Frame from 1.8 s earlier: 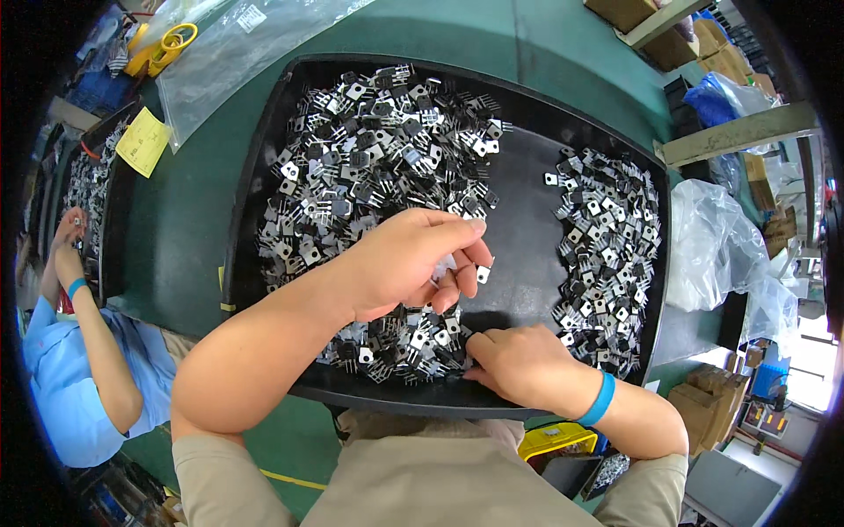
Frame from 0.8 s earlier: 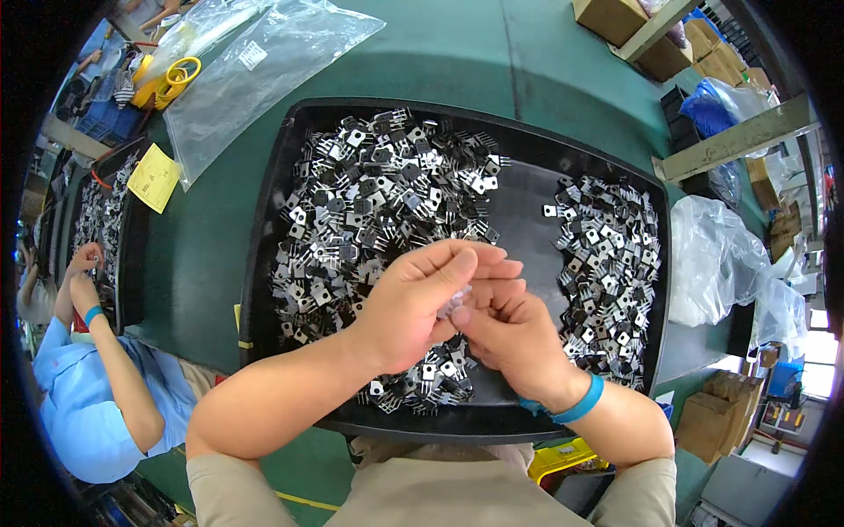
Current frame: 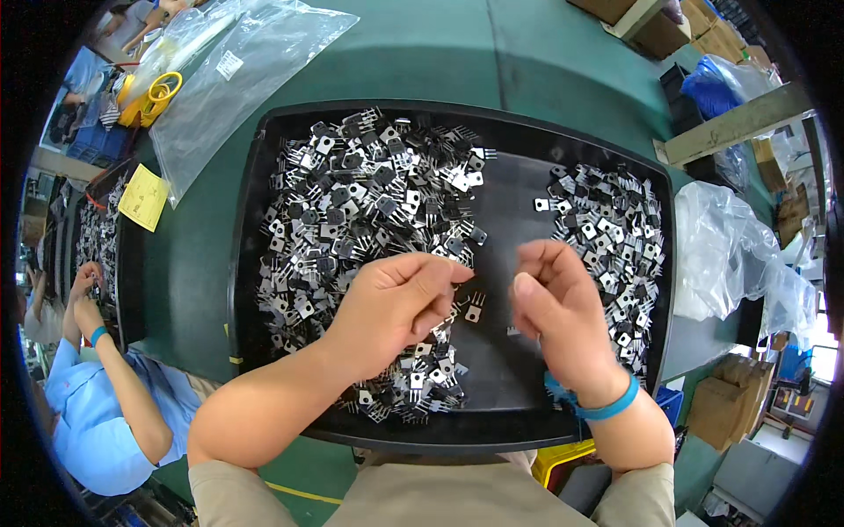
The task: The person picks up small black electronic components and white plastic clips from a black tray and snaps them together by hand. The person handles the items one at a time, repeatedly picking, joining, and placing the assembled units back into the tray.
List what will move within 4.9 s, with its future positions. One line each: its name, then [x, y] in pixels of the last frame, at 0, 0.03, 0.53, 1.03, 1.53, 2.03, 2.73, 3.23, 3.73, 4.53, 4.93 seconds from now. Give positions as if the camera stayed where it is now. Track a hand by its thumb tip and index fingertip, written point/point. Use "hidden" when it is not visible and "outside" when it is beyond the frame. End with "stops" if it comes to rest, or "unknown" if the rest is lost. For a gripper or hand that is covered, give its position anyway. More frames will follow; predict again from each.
black three-pin component: hidden hidden hidden hidden [522, 306] [504, 302] [502, 310] [499, 314] [497, 313] [480, 318] [526, 292]
white plastic clip: [512, 331] [512, 331] [490, 311] [467, 290] [462, 289] [465, 295] [469, 304] [472, 310] [474, 309] [466, 318] hidden
left hand: [447, 268]/[469, 283] [443, 265]/[465, 281] [446, 290]/[464, 293] [454, 287]/[467, 295] [446, 282]/[458, 290] [455, 289]/[464, 295] [459, 298]/[471, 305] [461, 302]/[472, 309] [464, 307]/[473, 311] [464, 318]/[460, 321] [448, 294]/[463, 299]
right hand: [503, 290]/[515, 263] [511, 286]/[523, 253] [506, 340]/[524, 331] [500, 308]/[505, 278] [501, 313]/[504, 283] [495, 318]/[501, 290] [496, 322]/[498, 299] [496, 327]/[499, 301] [493, 328]/[493, 303] [482, 330]/[477, 309] [516, 296]/[508, 282]

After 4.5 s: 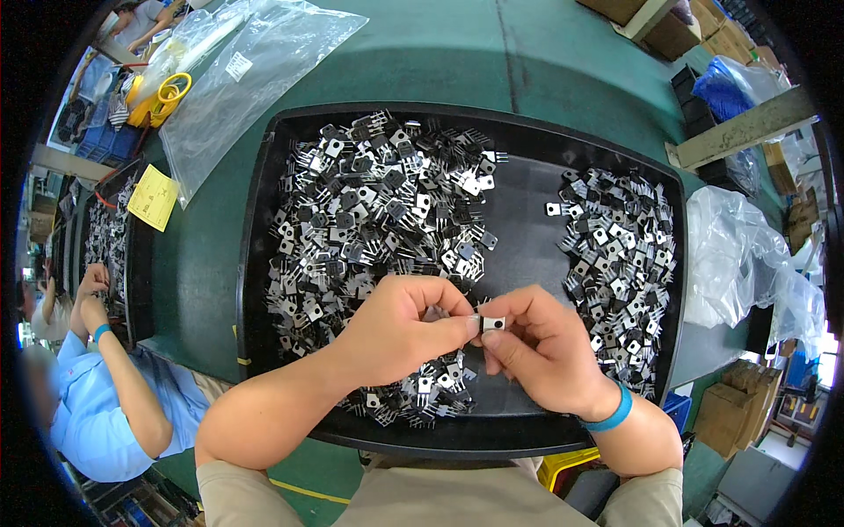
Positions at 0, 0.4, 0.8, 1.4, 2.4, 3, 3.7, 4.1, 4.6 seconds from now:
black three-pin component: [491, 324] [538, 298] hidden hidden hidden hidden hidden hidden hidden
black three-pin component: [485, 317] [485, 317] [495, 315] [508, 311] [494, 323] [494, 328] hidden hidden hidden
black three-pin component: hidden hidden hidden hidden hidden hidden hidden [514, 311] [494, 340]
white plastic clip: hidden hidden [472, 294] [479, 309] [477, 325] [485, 331] hidden hidden hidden
left hand: [474, 323]/[471, 327] [459, 299]/[474, 304] [465, 296]/[483, 284] [473, 308]/[481, 303] [475, 332]/[473, 334] [476, 333]/[475, 334] [448, 276]/[468, 259] [453, 284]/[472, 262] [464, 290]/[475, 291]
right hand: [492, 335]/[488, 315] [527, 302]/[520, 288] [486, 331]/[499, 304] [516, 320]/[513, 301] [502, 326]/[497, 311] [497, 312]/[493, 303] [463, 307]/[474, 287] [512, 312]/[502, 278] [492, 337]/[482, 300]

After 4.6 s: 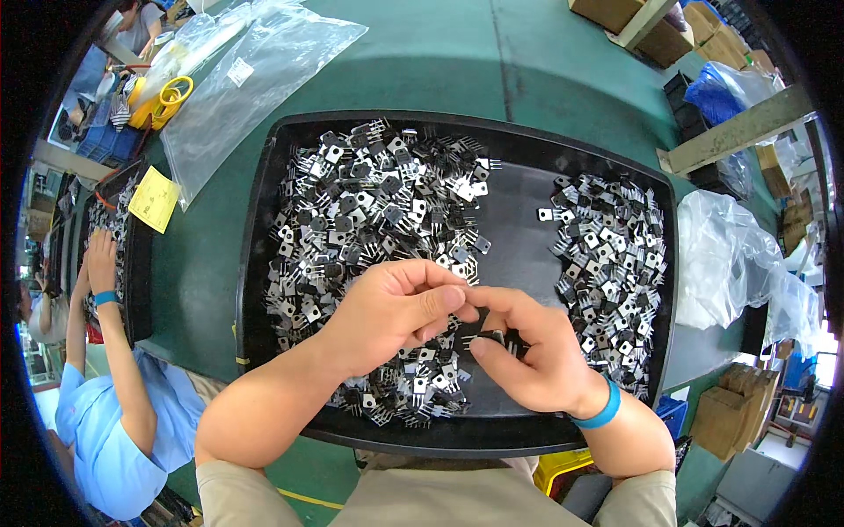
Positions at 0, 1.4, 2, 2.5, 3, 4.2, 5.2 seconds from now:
black three-pin component: [487, 340] [482, 320] hidden hidden hidden hidden hidden
black three-pin component: hidden hidden hidden [516, 292] [497, 329] [490, 324] hidden
white plastic clip: hidden hidden [429, 264] [440, 270] [462, 301] [474, 323] hidden
left hand: [457, 291]/[468, 293] [465, 326]/[463, 327] [436, 265]/[455, 256] [448, 285]/[464, 270] [458, 306]/[478, 301] [467, 327]/[467, 331] [448, 278]/[462, 264]
right hand: [484, 337]/[475, 301] [498, 309]/[493, 292] [450, 364]/[460, 342] [518, 302]/[516, 286] [505, 334]/[478, 299] [492, 334]/[491, 316] [470, 324]/[471, 307]

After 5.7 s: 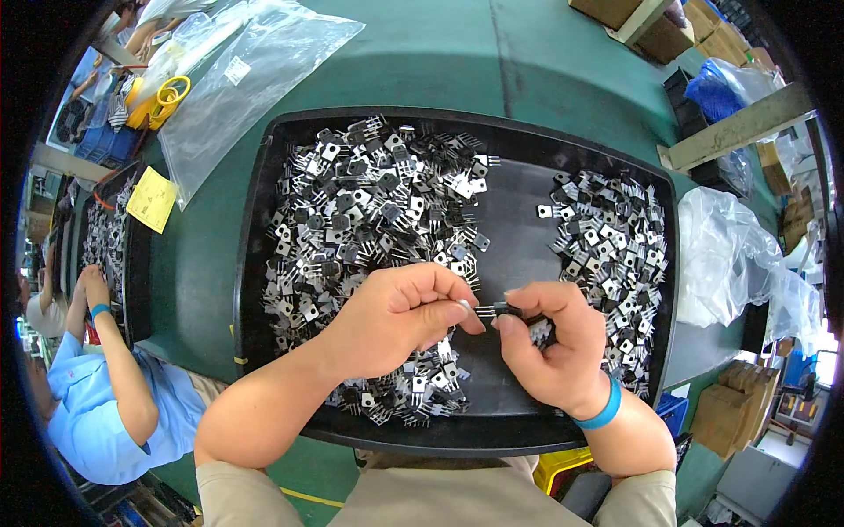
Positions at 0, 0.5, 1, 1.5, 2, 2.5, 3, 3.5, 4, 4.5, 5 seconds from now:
black three-pin component: [500, 311] [486, 315] [481, 314] hidden hidden hidden hidden hidden hidden hidden hidden
white plastic clip: hidden hidden hidden [412, 270] [432, 274] [454, 286] [459, 302] [466, 319] [465, 319] hidden hidden
left hand: [461, 310]/[471, 307] [464, 316]/[471, 316] [464, 321]/[463, 325] [416, 290]/[431, 259] [430, 264]/[452, 265] [445, 288]/[461, 271] [453, 297]/[469, 269] [460, 313]/[475, 280] [459, 320]/[460, 319] [431, 293]/[448, 272] [445, 277]/[464, 254]
right hand: [506, 319]/[515, 295] [490, 324]/[495, 305] [505, 298]/[498, 288] [458, 341]/[461, 330] [470, 366]/[468, 351] [497, 323]/[497, 304] [497, 325]/[496, 312] [492, 327]/[491, 315] [491, 325]/[485, 310] [476, 317]/[482, 304] [476, 338]/[468, 304]

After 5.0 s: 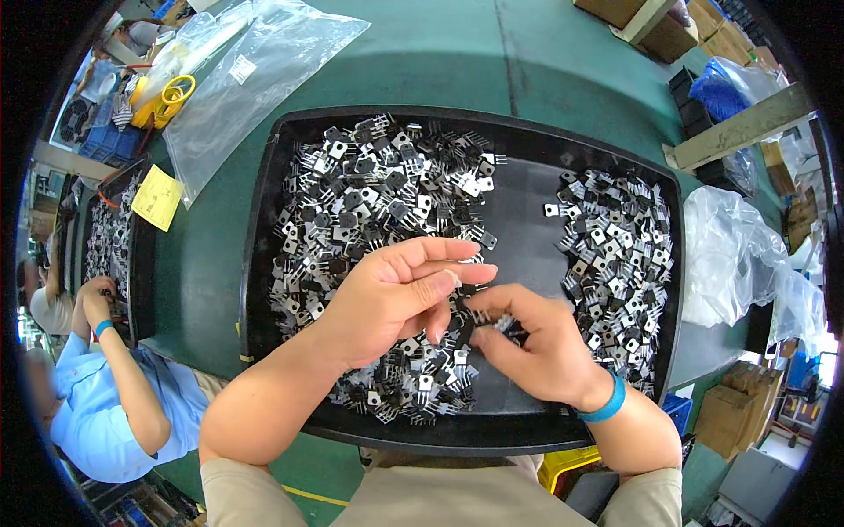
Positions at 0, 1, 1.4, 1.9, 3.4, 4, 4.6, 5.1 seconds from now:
black three-pin component: hidden hidden hidden hidden [479, 333] [504, 299] [490, 307] [485, 310]
white plastic clip: [452, 277] [471, 302] [474, 307] [478, 305] hidden hidden hidden hidden
white plastic clip: hidden hidden hidden hidden [453, 280] [468, 296] [471, 306] [471, 312]
left hand: [452, 275]/[471, 253] [464, 296]/[475, 306] [465, 298]/[476, 310] [465, 308]/[469, 314] [450, 276]/[473, 253] [460, 301]/[467, 298] [464, 313]/[469, 308] [467, 319]/[469, 313]
right hand: [483, 336]/[475, 302] [494, 326]/[499, 319] [496, 325]/[499, 319] [496, 320]/[498, 308] [487, 336]/[473, 304] [516, 313]/[516, 296] [505, 318]/[501, 300] [502, 322]/[497, 306]

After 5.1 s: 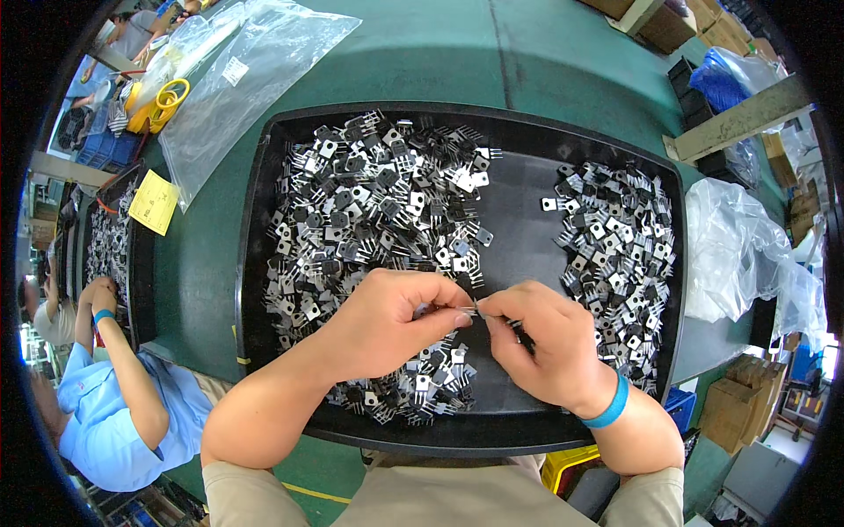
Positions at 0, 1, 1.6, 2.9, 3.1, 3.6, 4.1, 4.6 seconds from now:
black three-pin component: hidden hidden hidden [501, 302] [496, 309] [485, 312] [483, 312] hidden
left hand: [463, 318]/[465, 312] [464, 322]/[465, 320] [443, 315]/[457, 284] [455, 303]/[472, 260] [456, 303]/[469, 257] [459, 310]/[471, 263] [463, 321]/[463, 315] [434, 276]/[450, 258]
right hand: [499, 321]/[492, 305] [503, 314]/[498, 298] [504, 295]/[508, 290] [504, 317]/[505, 288] [497, 325]/[498, 296] [489, 328]/[488, 303] [487, 319]/[485, 299] [486, 309]/[491, 301]

